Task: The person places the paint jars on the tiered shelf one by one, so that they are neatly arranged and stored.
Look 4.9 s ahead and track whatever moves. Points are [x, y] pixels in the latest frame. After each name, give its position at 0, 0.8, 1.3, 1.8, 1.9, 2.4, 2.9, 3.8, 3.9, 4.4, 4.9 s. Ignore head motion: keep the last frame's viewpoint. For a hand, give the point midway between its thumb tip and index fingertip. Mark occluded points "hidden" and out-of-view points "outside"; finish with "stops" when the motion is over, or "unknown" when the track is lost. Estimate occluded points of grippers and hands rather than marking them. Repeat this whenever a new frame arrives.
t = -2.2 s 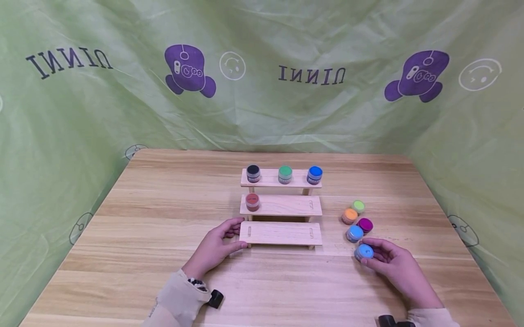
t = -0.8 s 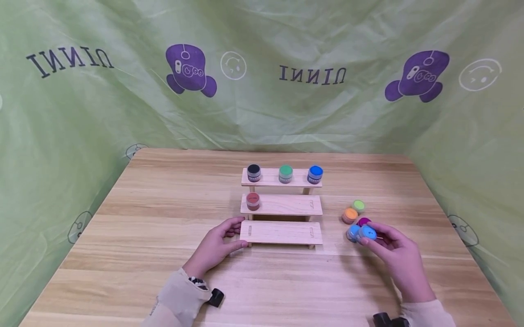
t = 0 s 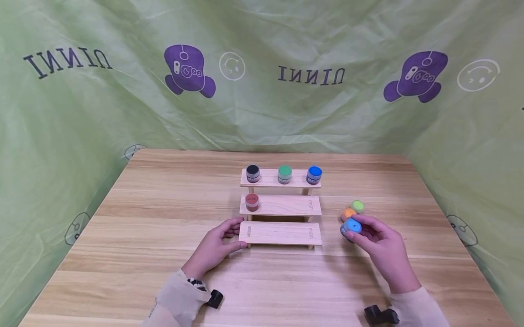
light blue paint jar: [351, 227] [334, 215] [322, 210] [309, 206] [306, 205] [298, 204] [293, 204] [287, 203] stops
right hand: [351, 225] [331, 213] [320, 208] [307, 204] [305, 204] [296, 203] [290, 202] [284, 202] stops

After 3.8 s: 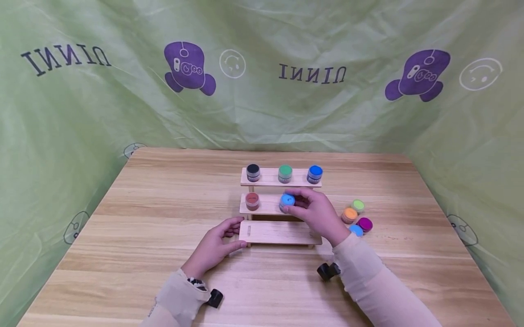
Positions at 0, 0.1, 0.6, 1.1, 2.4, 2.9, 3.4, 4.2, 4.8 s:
right hand: [284, 202] [284, 201] [283, 199] [282, 199] [296, 200] [307, 203] [315, 202] [347, 189] [358, 191]

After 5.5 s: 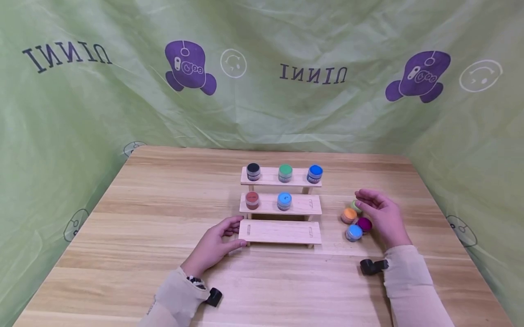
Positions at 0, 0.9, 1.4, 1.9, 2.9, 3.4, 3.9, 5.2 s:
lime green paint jar: [357, 207] [356, 206] [357, 206] [358, 203] [359, 196] [353, 195] [344, 195] [318, 202]
right hand: [359, 197] [359, 202] [360, 202] [361, 200] [360, 192] [354, 191] [345, 191] [319, 200]

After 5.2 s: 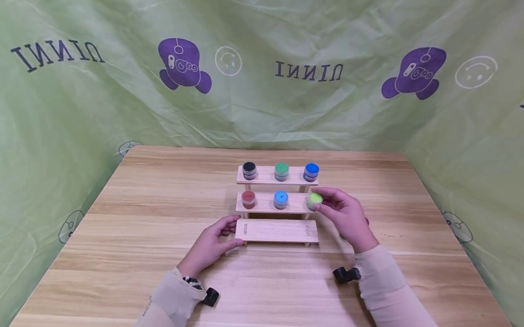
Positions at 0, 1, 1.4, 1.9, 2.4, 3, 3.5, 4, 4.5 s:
right hand: [315, 198] [311, 198] [311, 199] [312, 198] [330, 193] [347, 190] [360, 194] [358, 205] [362, 211]

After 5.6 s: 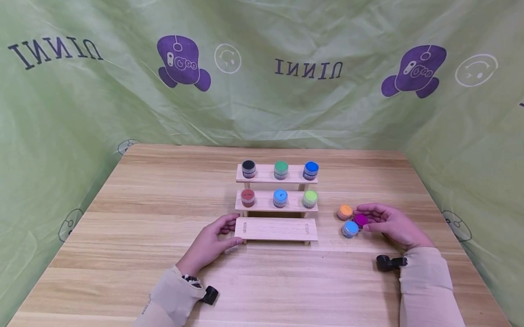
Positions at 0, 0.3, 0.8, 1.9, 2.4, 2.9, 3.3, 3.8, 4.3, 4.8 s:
magenta paint jar: [360, 221] [360, 220] [361, 215] [356, 204] [346, 203] [331, 206] [322, 208] [314, 208] [309, 211] [307, 210]
right hand: [363, 221] [362, 220] [363, 213] [359, 202] [349, 202] [334, 204] [325, 206] [317, 206] [311, 209] [309, 209]

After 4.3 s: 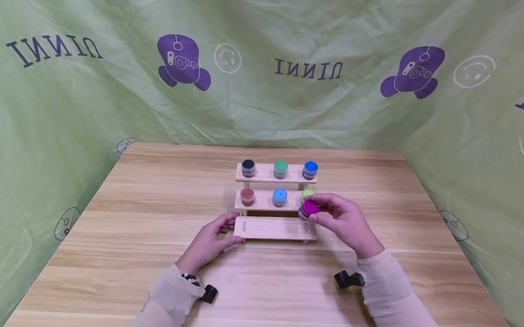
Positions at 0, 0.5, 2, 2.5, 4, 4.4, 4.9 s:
magenta paint jar: [309, 210] [307, 209] [273, 223] [260, 226] [249, 225] stops
right hand: [310, 208] [308, 208] [271, 223] [257, 226] [246, 225] stops

